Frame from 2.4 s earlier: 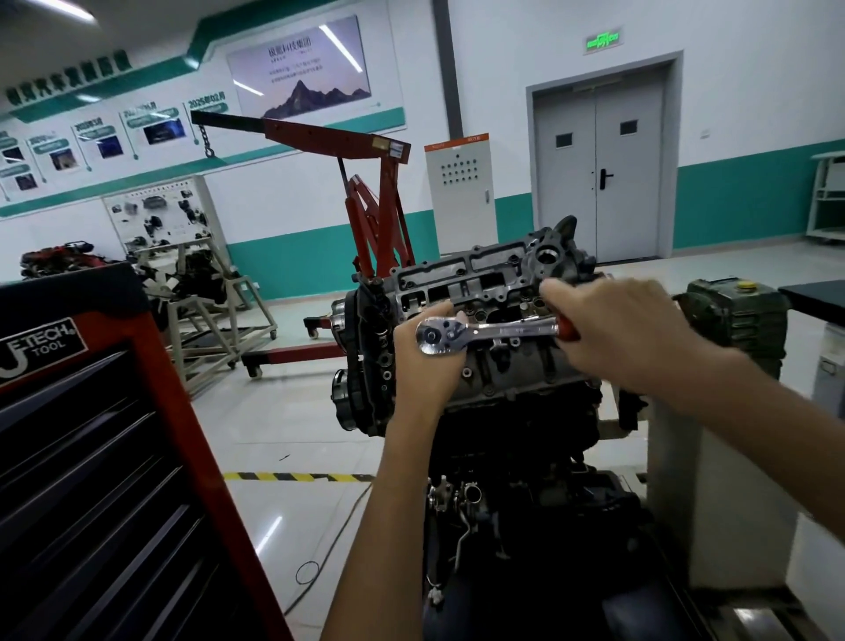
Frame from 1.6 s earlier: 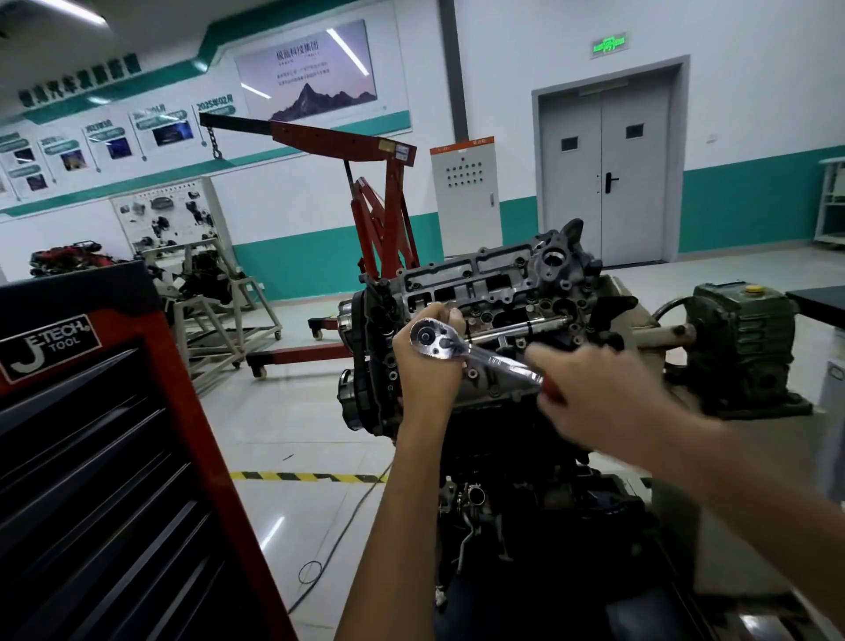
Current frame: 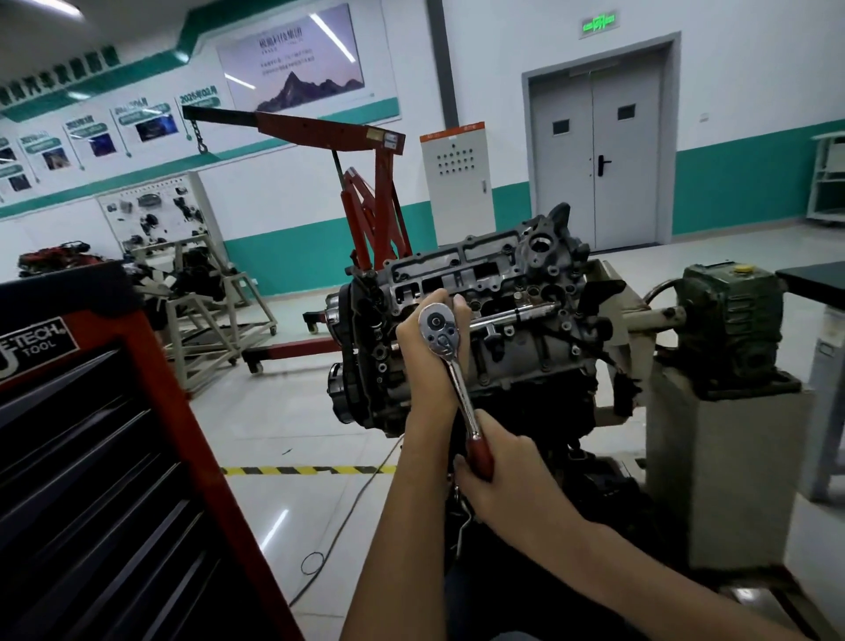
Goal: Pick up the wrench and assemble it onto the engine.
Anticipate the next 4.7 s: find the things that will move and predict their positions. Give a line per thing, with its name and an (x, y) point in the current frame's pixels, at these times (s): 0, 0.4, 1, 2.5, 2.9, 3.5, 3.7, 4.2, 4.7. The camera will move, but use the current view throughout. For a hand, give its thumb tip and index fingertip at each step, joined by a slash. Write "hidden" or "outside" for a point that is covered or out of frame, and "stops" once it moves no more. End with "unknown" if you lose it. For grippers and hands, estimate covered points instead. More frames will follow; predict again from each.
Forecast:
chrome ratchet wrench with red handle: (461, 393) (496, 329) (508, 314) (500, 336) (483, 375) (459, 392) (502, 334) (450, 393) (476, 378)
right hand: (456, 460)/(462, 459) (549, 328)/(549, 319) (559, 312)/(550, 297) (548, 350)/(538, 342) (506, 435)/(493, 423) (460, 468)/(459, 458) (553, 349)/(541, 341) (453, 461)/(460, 447) (501, 432)/(508, 419)

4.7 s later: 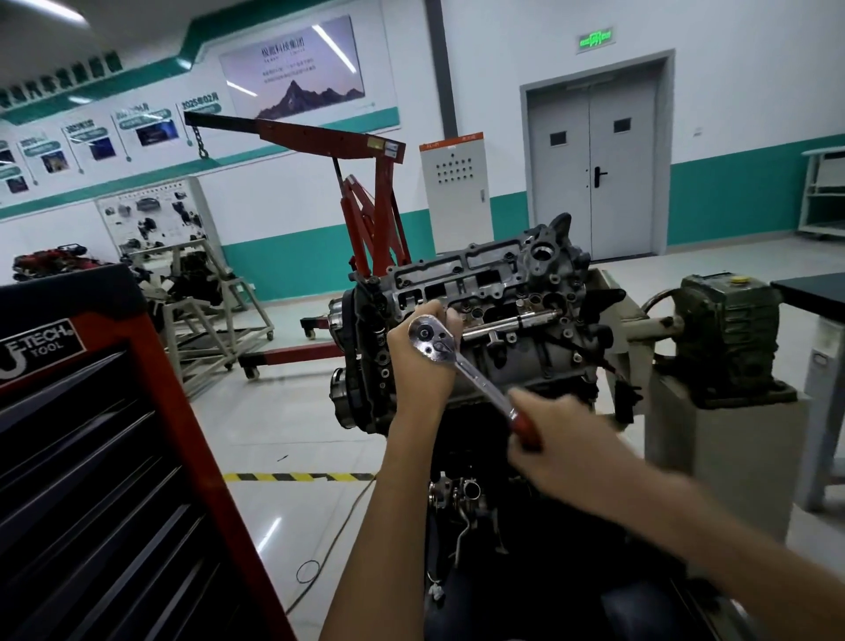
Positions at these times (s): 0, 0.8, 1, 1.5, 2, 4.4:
chrome ratchet wrench with red handle: (482, 383) (459, 398) (495, 355) (461, 396) (488, 379) (475, 391)
left hand: (453, 307)/(453, 333) (434, 310)/(448, 336) (451, 309)/(445, 337) (450, 313)/(455, 329) (453, 310)/(444, 338) (454, 307)/(457, 329)
right hand: (506, 437)/(513, 424) (463, 464)/(477, 460) (544, 386)/(533, 379) (458, 473)/(467, 466) (518, 423)/(519, 410) (487, 456)/(490, 438)

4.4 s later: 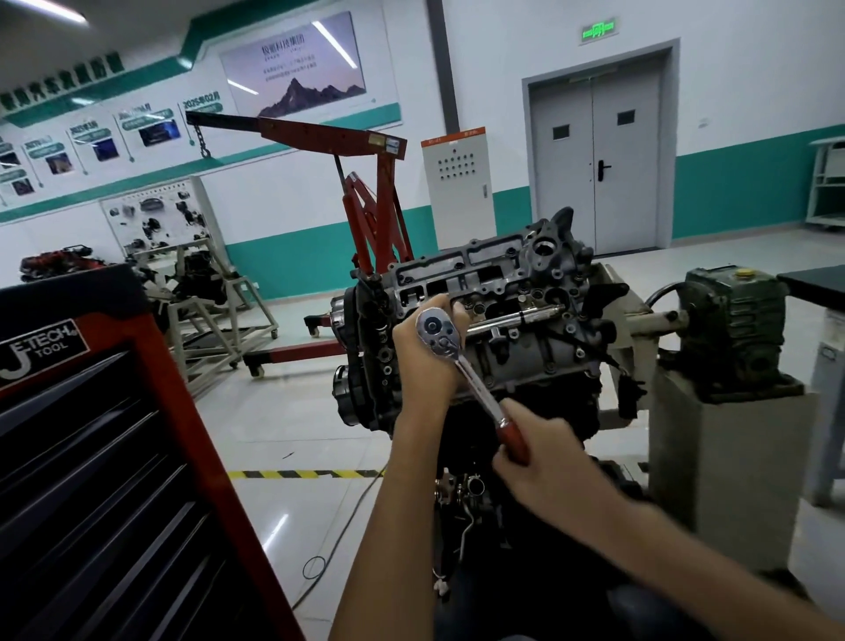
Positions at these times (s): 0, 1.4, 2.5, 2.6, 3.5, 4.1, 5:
chrome ratchet wrench with red handle: (477, 387) (475, 390) (498, 351) (482, 382) (470, 394) (468, 397) (492, 369)
right hand: (489, 452)/(492, 435) (487, 456)/(484, 434) (548, 381)/(537, 369) (502, 441)/(503, 420) (484, 463)/(483, 445) (464, 466)/(470, 458) (530, 430)/(523, 423)

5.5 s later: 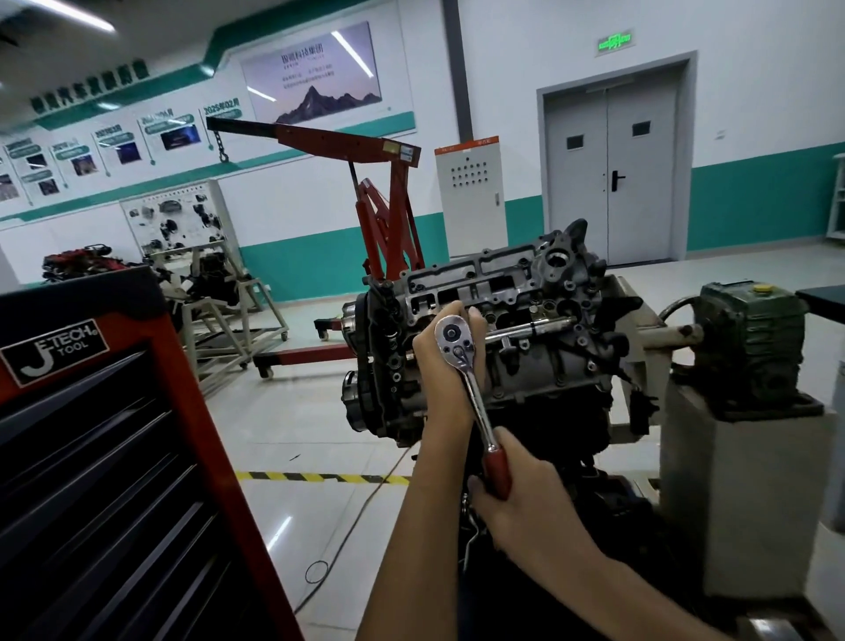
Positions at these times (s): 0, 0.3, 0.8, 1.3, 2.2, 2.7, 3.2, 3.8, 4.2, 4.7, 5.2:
chrome ratchet wrench with red handle: (477, 402) (510, 352) (483, 401) (484, 399) (471, 402) (493, 391) (523, 330) (525, 344) (478, 401) (509, 365) (536, 325)
left hand: (475, 310)/(469, 334) (468, 317)/(453, 348) (475, 316)/(465, 348) (473, 308)/(465, 338) (465, 317)/(454, 341) (462, 312)/(457, 338) (470, 319)/(458, 342) (473, 321)/(456, 341) (471, 314)/(467, 338) (466, 313)/(458, 340) (485, 334)/(478, 336)
right hand: (470, 482)/(482, 474) (565, 384)/(554, 378) (499, 476)/(501, 463) (491, 473)/(505, 461) (474, 481)/(478, 465) (513, 458)/(510, 430) (577, 348)/(562, 338) (577, 376)/(558, 375) (465, 490)/(476, 479) (556, 413)/(546, 396) (590, 335)/(584, 331)

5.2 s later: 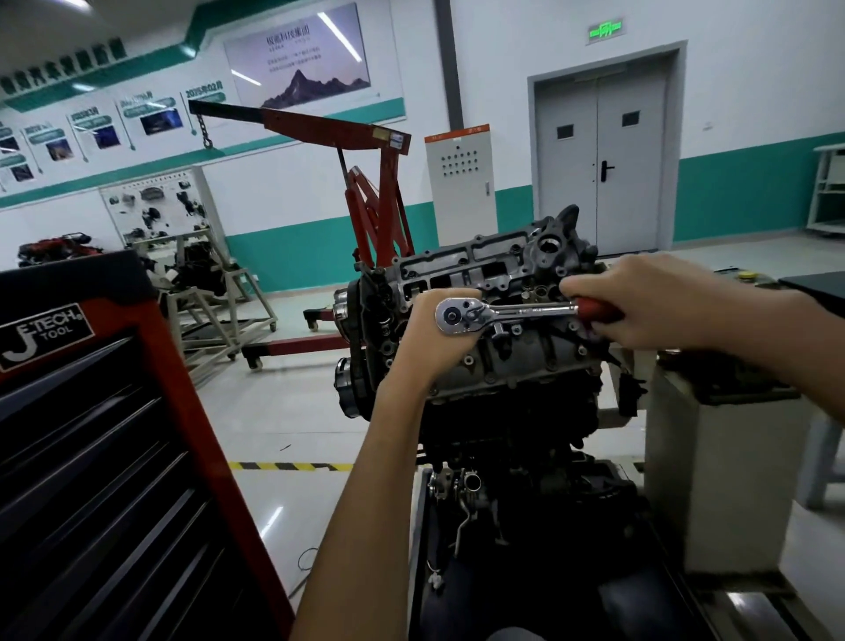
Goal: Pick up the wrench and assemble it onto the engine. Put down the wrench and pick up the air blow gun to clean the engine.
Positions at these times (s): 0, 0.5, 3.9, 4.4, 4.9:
chrome ratchet wrench with red handle: (528, 312) (468, 386) outside hidden hidden
flexible metal wand tool with black handle: hidden hidden hidden (668, 342) (615, 293)
left hand: (480, 318)/(473, 319) (454, 297)/(449, 321) unknown
right hand: (583, 317)/(578, 313) (472, 437)/(504, 450) unknown

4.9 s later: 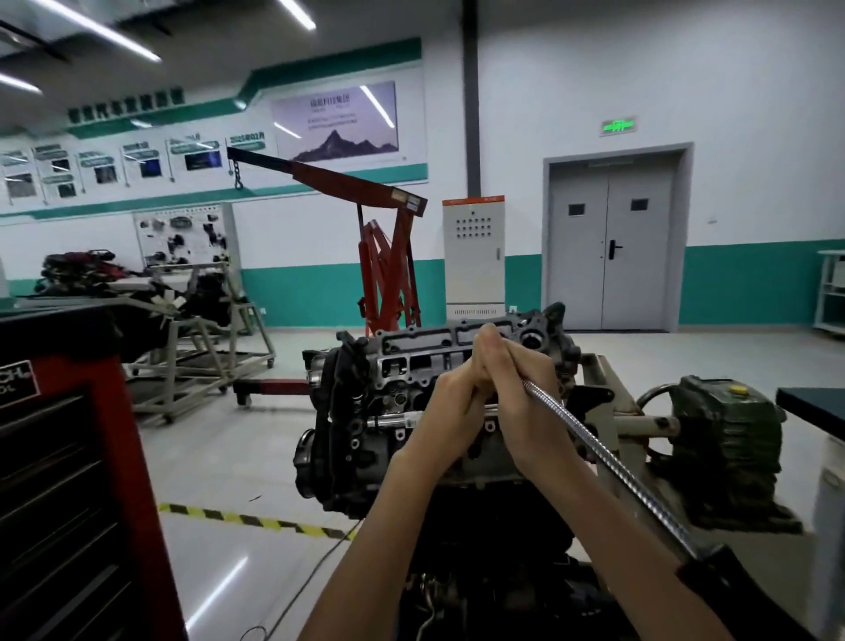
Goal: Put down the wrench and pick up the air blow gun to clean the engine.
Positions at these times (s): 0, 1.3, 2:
flexible metal wand tool with black handle: (574, 426) (517, 374) (554, 362)
left hand: (484, 369)/(503, 384) (443, 366)/(452, 366) (432, 392)/(430, 384)
right hand: (475, 327)/(488, 382) (436, 315)/(442, 355) (467, 300)/(469, 352)

